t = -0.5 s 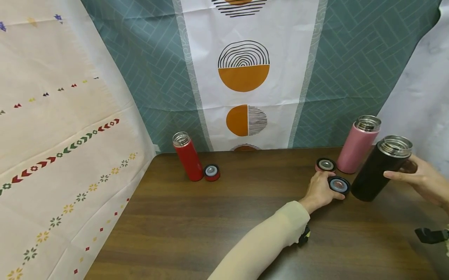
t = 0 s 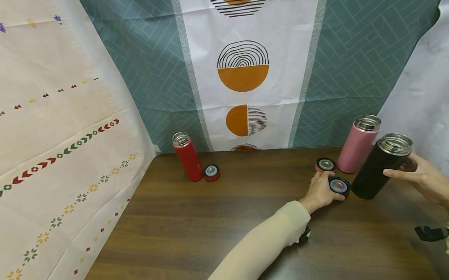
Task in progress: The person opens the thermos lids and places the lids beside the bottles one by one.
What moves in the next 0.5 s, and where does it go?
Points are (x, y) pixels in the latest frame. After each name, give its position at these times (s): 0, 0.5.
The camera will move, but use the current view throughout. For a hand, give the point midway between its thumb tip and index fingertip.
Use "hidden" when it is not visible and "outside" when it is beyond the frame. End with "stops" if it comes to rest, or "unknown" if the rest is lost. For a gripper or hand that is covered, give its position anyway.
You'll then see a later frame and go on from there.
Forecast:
left hand: (339, 187) (331, 173)
right hand: (384, 162) (410, 132)

